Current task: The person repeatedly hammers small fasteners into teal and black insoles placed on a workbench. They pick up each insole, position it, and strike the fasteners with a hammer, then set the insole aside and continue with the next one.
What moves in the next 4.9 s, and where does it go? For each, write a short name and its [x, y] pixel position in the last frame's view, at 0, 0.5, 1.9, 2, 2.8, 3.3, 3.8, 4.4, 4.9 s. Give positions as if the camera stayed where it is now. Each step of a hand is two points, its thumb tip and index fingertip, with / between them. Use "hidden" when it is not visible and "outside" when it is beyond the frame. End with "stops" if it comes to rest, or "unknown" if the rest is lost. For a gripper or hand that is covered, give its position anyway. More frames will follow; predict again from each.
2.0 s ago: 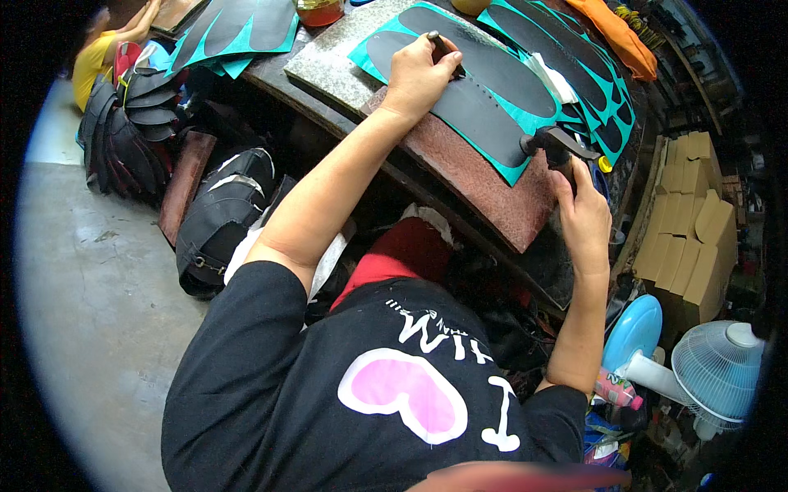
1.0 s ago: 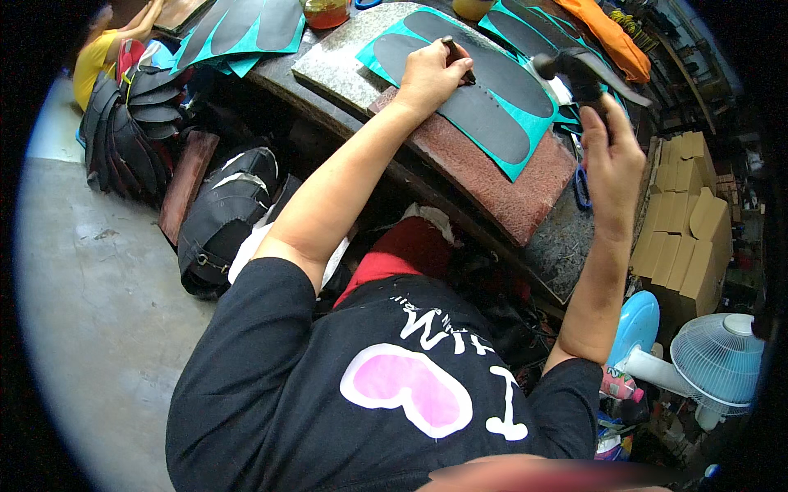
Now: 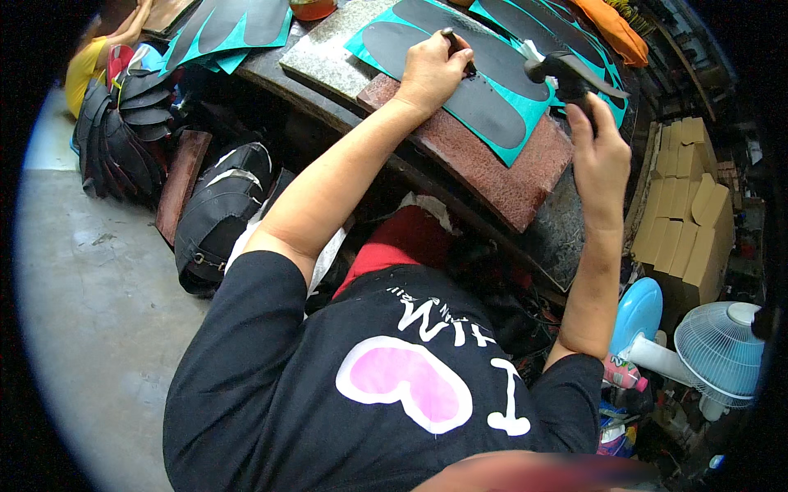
black claw hammer: [571, 84] [568, 91] [539, 127] [540, 125] [534, 72] [561, 69] [588, 86] [549, 94] [570, 73]
small metal hole punch: [458, 49] [466, 55] [437, 31] [433, 30] [479, 55] [485, 59] [486, 63] [497, 76] [444, 43]
left hand: [475, 52]/[470, 54] [480, 57]/[474, 54] [451, 31]/[450, 33] [451, 34]/[449, 34] [480, 63]/[472, 59] [485, 72]/[480, 60] [491, 72]/[486, 61] [499, 85]/[491, 71] [456, 48]/[452, 46]
right hand: [572, 107]/[582, 94] [565, 118]/[581, 105] [539, 146]/[551, 137] [539, 147]/[551, 136] [540, 85]/[555, 68] [552, 92]/[572, 66] [571, 109]/[587, 90] [552, 114]/[564, 101] [569, 105]/[579, 86]

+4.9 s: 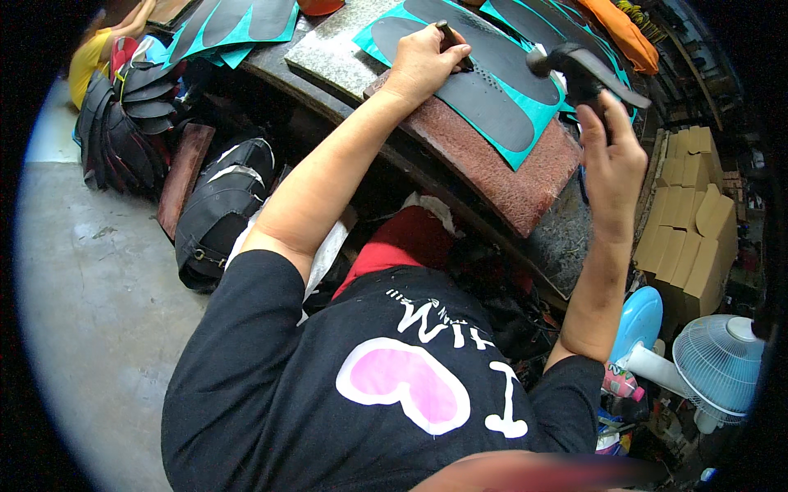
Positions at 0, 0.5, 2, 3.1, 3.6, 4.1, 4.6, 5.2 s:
black claw hammer: [582, 80] [586, 79] [633, 73] [608, 90] [576, 141] [567, 172] [565, 173] [580, 107]
small metal hole punch: [453, 43] [457, 45] [467, 49] [462, 50] [424, 29] outside outside [420, 10]
teal sheet with two black insoles: [468, 81] [468, 81] [468, 81] [468, 81] [477, 72] [533, 45] [588, 54] [567, 35]
left hand: [466, 48]/[461, 46] [470, 44]/[467, 45] [483, 58]/[473, 50] [477, 58]/[467, 53] [435, 26]/[431, 29] outside [530, 7]/[519, 6] [423, 21]/[415, 9]
right hand: [580, 113]/[591, 93] [586, 110]/[596, 94] [621, 113]/[619, 81] [605, 121]/[614, 105] [571, 163]/[585, 157] [564, 190]/[574, 182] [560, 191]/[572, 179] [581, 127]/[586, 115]

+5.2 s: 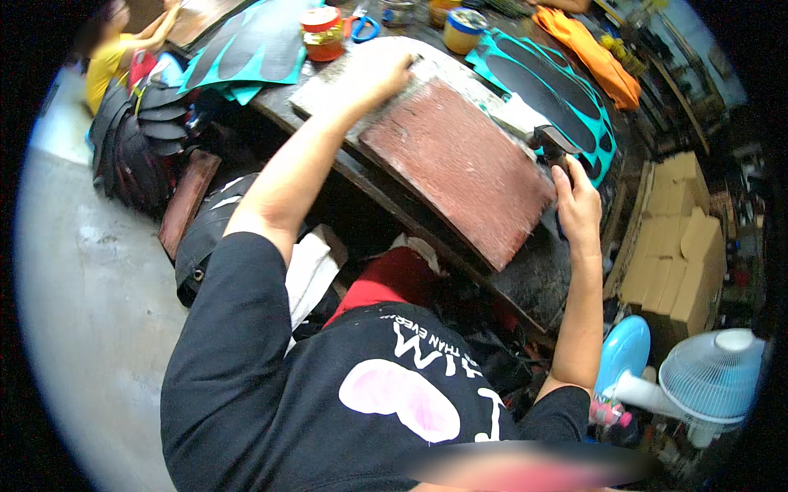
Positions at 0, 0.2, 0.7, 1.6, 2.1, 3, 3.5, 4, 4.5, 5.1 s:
black claw hammer: [555, 149] [516, 102] [487, 88] [578, 89] [581, 210] [542, 177] [542, 174] [550, 141] [544, 137] [609, 108]
small metal hole punch: [412, 60] [414, 71] [271, 62] [321, 115] [361, 160] [426, 80] [447, 84] [446, 85] [445, 84] [463, 91]
teal sheet with three black insoles: [250, 44] [250, 44] [247, 40] [243, 44] [447, 183] [431, 201] [440, 199] stops
left hand: [414, 71]/[408, 59] [419, 80]/[411, 70] [278, 56]/[284, 61] unknown
right hand: [555, 168]/[562, 156] [523, 115]/[528, 97] [492, 102]/[494, 82] [576, 102]/[563, 104] [567, 219]/[563, 222] [540, 196]/[550, 186] [542, 189]/[551, 178] [550, 161]/[560, 146] [543, 156]/[554, 143] [579, 142]/[597, 122]

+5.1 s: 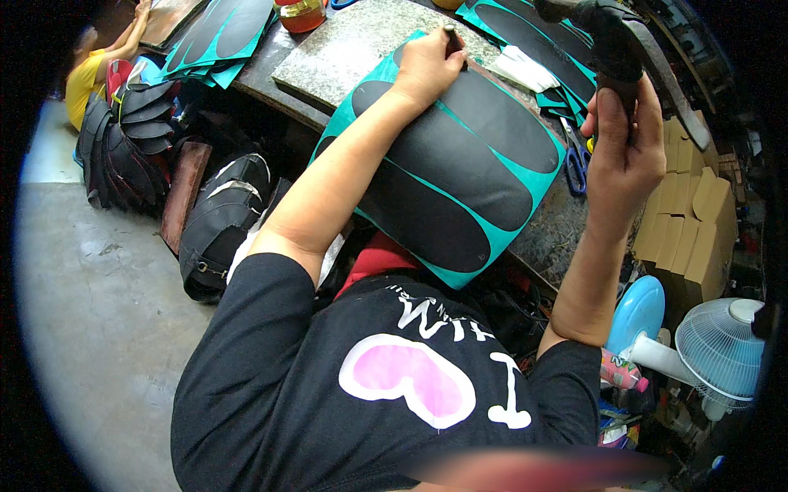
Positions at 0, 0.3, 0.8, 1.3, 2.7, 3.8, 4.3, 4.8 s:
black claw hammer: [618, 55] [552, 85] [547, 84] [550, 87] [561, 101] [543, 58] [606, 68] [620, 73]
small metal hole punch: [456, 46] [454, 44] [484, 57] [495, 63] [509, 77] [476, 49] [468, 46] [469, 50]
left hand: [465, 53]/[459, 45] [458, 47]/[458, 43] [481, 65]/[480, 58] [496, 76]/[491, 65] [508, 88]/[510, 76] [471, 62]/[469, 50] [475, 59]/[469, 48] [479, 59]/[471, 49]
right hand: [589, 91]/[606, 71] [551, 101]/[566, 88] [541, 103]/[557, 88] [544, 104]/[557, 94] [555, 123]/[568, 110] [540, 84]/[554, 65] [587, 96]/[604, 76] [601, 108]/[613, 89]

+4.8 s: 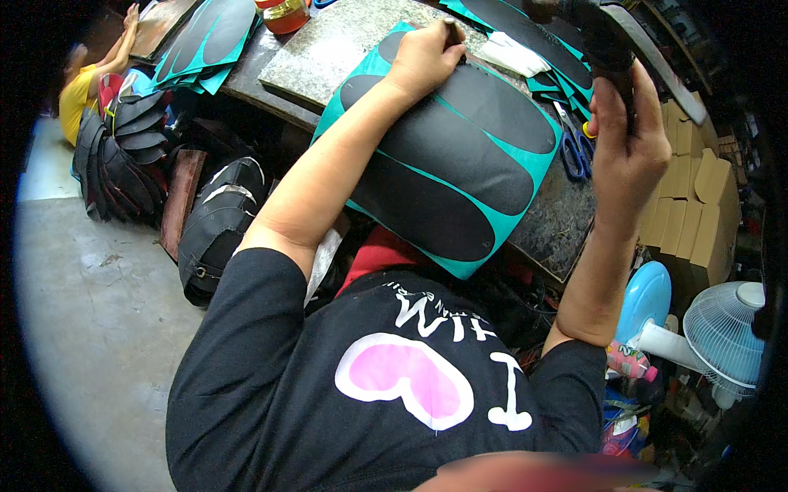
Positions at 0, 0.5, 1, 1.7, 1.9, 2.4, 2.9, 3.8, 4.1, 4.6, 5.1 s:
black claw hammer: [608, 47] [620, 54] [633, 59] [554, 73] [600, 28] [600, 37] [606, 40] [553, 80] [561, 70] [547, 60] [545, 61]
small metal hole punch: [454, 38] [461, 41] [468, 46] [426, 32] [433, 33] [443, 34] [449, 38] [442, 24] [433, 33] [441, 34] [453, 32]
left hand: [465, 46]/[457, 37] [471, 47]/[465, 39] [477, 53]/[470, 45] [439, 36]/[433, 33] [445, 39]/[437, 32] [450, 41]/[442, 34] [459, 41]/[452, 36] [461, 29]/[455, 25] [447, 40]/[437, 37] [449, 38]/[442, 32] [457, 38]/[454, 33]
right hand: [591, 85]/[603, 65] [597, 92]/[606, 77] [616, 101]/[630, 79] [553, 93]/[564, 76] [589, 70]/[604, 47] [593, 79]/[608, 57] [596, 80]/[611, 59] [551, 98]/[565, 84] [560, 91]/[571, 77] [542, 82]/[554, 67] [546, 76]/[560, 66]

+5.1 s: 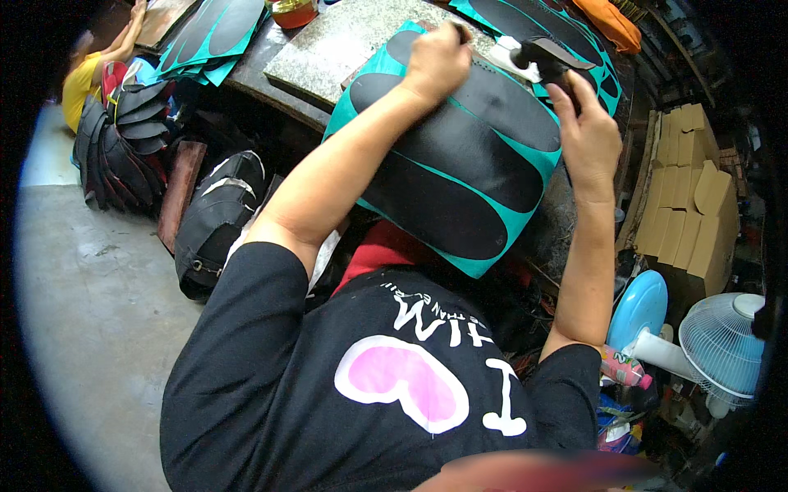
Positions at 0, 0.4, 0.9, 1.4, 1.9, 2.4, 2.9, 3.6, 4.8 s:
black claw hammer: [553, 68] [560, 58] [566, 69] [560, 71] [553, 78] [621, 57] [554, 124] [551, 121] [518, 51]
small metal hole punch: [462, 34] [489, 48] [447, 37] [448, 37] [459, 37] [468, 38] [365, 15] [349, 13] [438, 22]
teal sheet with three black insoles: [447, 146] [447, 146] [447, 146] [447, 146] [447, 146] [447, 146] [442, 147] [432, 86] [414, 90]
left hand: [466, 41]/[462, 35] [486, 61]/[483, 46] [460, 44]/[449, 38] [462, 40]/[454, 37] [470, 40]/[461, 31] [476, 52]/[467, 38] [381, 19]/[379, 17] [363, 7]/[353, 8] [450, 29]/[443, 21]
right hand: [553, 83]/[568, 73] [549, 80]/[569, 57] [564, 91]/[574, 80] [556, 91]/[573, 77] [551, 94]/[563, 80] [595, 86]/[610, 64] [551, 144]/[558, 135] [552, 141]/[563, 128] [519, 65]/[534, 55]

